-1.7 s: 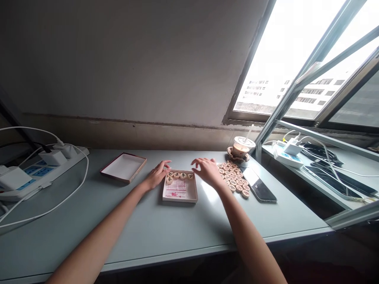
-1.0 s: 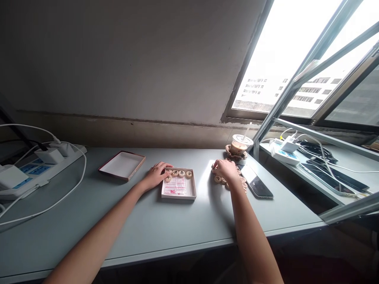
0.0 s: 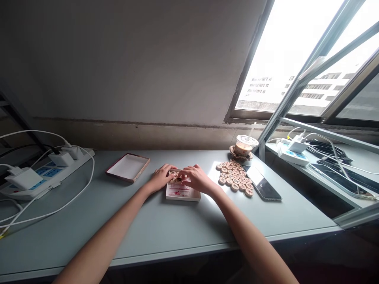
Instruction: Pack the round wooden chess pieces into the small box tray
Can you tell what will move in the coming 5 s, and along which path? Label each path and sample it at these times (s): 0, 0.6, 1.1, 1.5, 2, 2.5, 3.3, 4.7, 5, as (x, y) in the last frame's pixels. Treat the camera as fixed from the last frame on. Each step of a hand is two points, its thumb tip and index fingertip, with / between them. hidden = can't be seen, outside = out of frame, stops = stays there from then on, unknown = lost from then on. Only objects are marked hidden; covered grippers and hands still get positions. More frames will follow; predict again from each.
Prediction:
round wooden chess piece: hidden (220, 167) (187, 176) (186, 178) stops
round wooden chess piece: hidden hidden hidden hidden hidden (222, 168) (194, 179) hidden hidden
right hand: (182, 182)/(179, 178) (219, 166)/(221, 168) (189, 181)/(186, 177) (189, 181)/(189, 179) (201, 172)/(201, 172) (228, 184)/(221, 179) (194, 183)/(194, 182) (174, 189)/(171, 186) (178, 182)/(178, 183)

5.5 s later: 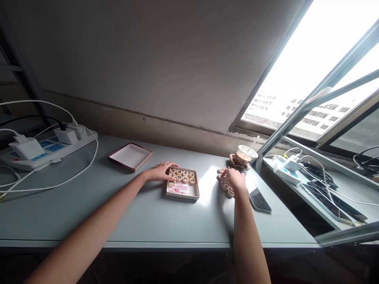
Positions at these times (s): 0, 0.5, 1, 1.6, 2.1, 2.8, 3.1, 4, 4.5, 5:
round wooden chess piece: (220, 173) (196, 169) (180, 179) (180, 182) stops
round wooden chess piece: hidden hidden hidden hidden hidden hidden hidden (219, 173) (212, 175) (185, 183)
right hand: (220, 176)/(222, 177) (197, 172)/(194, 167) (181, 185)/(177, 176) (180, 185)/(179, 182) (190, 177)/(192, 176) (189, 178)/(188, 175) (189, 179)/(185, 173) (221, 171)/(219, 173) (213, 176)/(211, 177) (187, 187)/(184, 181)

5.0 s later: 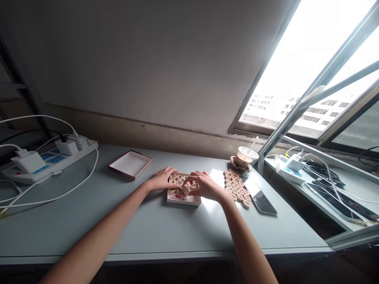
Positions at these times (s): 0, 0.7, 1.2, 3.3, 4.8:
round wooden chess piece: hidden hidden hidden (211, 180) (194, 193)
left hand: (181, 187)/(179, 173) (181, 188)/(179, 174) (181, 188)/(179, 174) (188, 196)/(190, 194) (175, 176)/(176, 173)
right hand: (187, 193)/(185, 187) (190, 193)/(189, 188) (191, 192)/(193, 194) (211, 182)/(211, 181) (217, 204)/(217, 199)

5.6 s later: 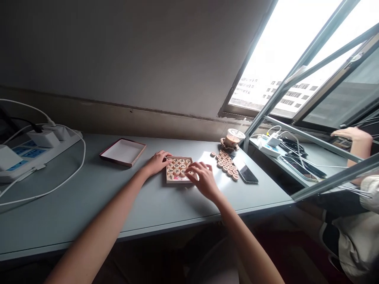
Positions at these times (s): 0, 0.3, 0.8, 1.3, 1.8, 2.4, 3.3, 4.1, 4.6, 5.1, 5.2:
round wooden chess piece: hidden (219, 166) (188, 172) (177, 177) stops
round wooden chess piece: hidden hidden hidden hidden (224, 170) (185, 176) hidden hidden hidden (184, 177) (184, 177)
round wooden chess piece: hidden hidden hidden hidden hidden hidden (227, 175) (201, 175) (191, 178) stops
left hand: (171, 160)/(173, 158) (171, 160)/(172, 157) (171, 160)/(172, 158) (170, 160)/(172, 157) (184, 165)/(176, 147) (184, 172)/(177, 154) (189, 175)/(180, 155) (187, 175)/(179, 153) (186, 172)/(180, 154) (165, 156)/(165, 157) (166, 157)/(167, 158)
right hand: (187, 174)/(186, 173) (216, 171)/(218, 163) (188, 175)/(190, 171) (183, 183)/(182, 181) (223, 175)/(222, 170) (186, 178)/(185, 175) (226, 178)/(225, 172) (201, 177)/(202, 173) (195, 182)/(191, 179) (229, 178)/(225, 173) (228, 181)/(222, 177)

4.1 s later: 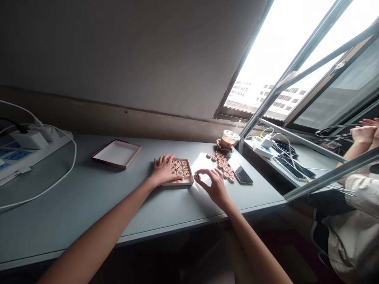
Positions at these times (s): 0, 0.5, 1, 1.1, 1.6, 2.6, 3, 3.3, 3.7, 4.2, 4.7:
round wooden chess piece: (197, 177) (187, 180) stops
round wooden chess piece: hidden hidden (225, 176) (221, 181) (168, 162) stops
left hand: (183, 177)/(175, 155) (182, 174)/(176, 155) (161, 158)/(161, 159) (161, 159)/(163, 160) (163, 157)/(164, 160) (167, 159)/(166, 160) (168, 158)/(166, 160) (167, 159)/(166, 160) (167, 159)/(166, 160) (166, 158)/(166, 160) (168, 158)/(164, 158)
right hand: (197, 179)/(198, 175) (192, 185)/(187, 181) (225, 180)/(221, 174) (224, 182)/(218, 179) (167, 163)/(166, 160) (178, 160)/(176, 157) (174, 161)/(172, 154) (173, 162)/(172, 159) (174, 163)/(174, 159) (178, 161)/(175, 156) (214, 160)/(212, 156)

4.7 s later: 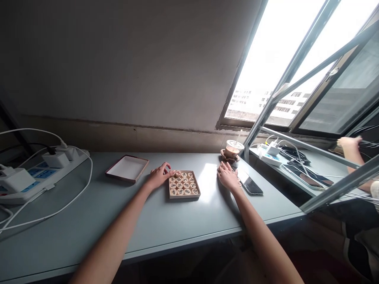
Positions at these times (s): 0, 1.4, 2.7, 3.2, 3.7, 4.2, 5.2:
round wooden chess piece: (220, 170) (184, 174) stops
round wooden chess piece: hidden (202, 166) (191, 172) stops
round wooden chess piece: hidden hidden hidden (218, 167) (209, 173) (203, 174) (172, 179)
left hand: (174, 171)/(171, 170) (175, 173)/(172, 169) (177, 177)/(176, 168) (170, 171)/(164, 177) (175, 177)/(164, 183) (174, 177)/(164, 186) (175, 179)/(165, 186)
right hand: (220, 171)/(218, 166) (202, 166)/(201, 167) (191, 175)/(188, 172) (218, 166)/(220, 161) (209, 175)/(207, 169) (201, 175)/(199, 174) (214, 175)/(210, 174)

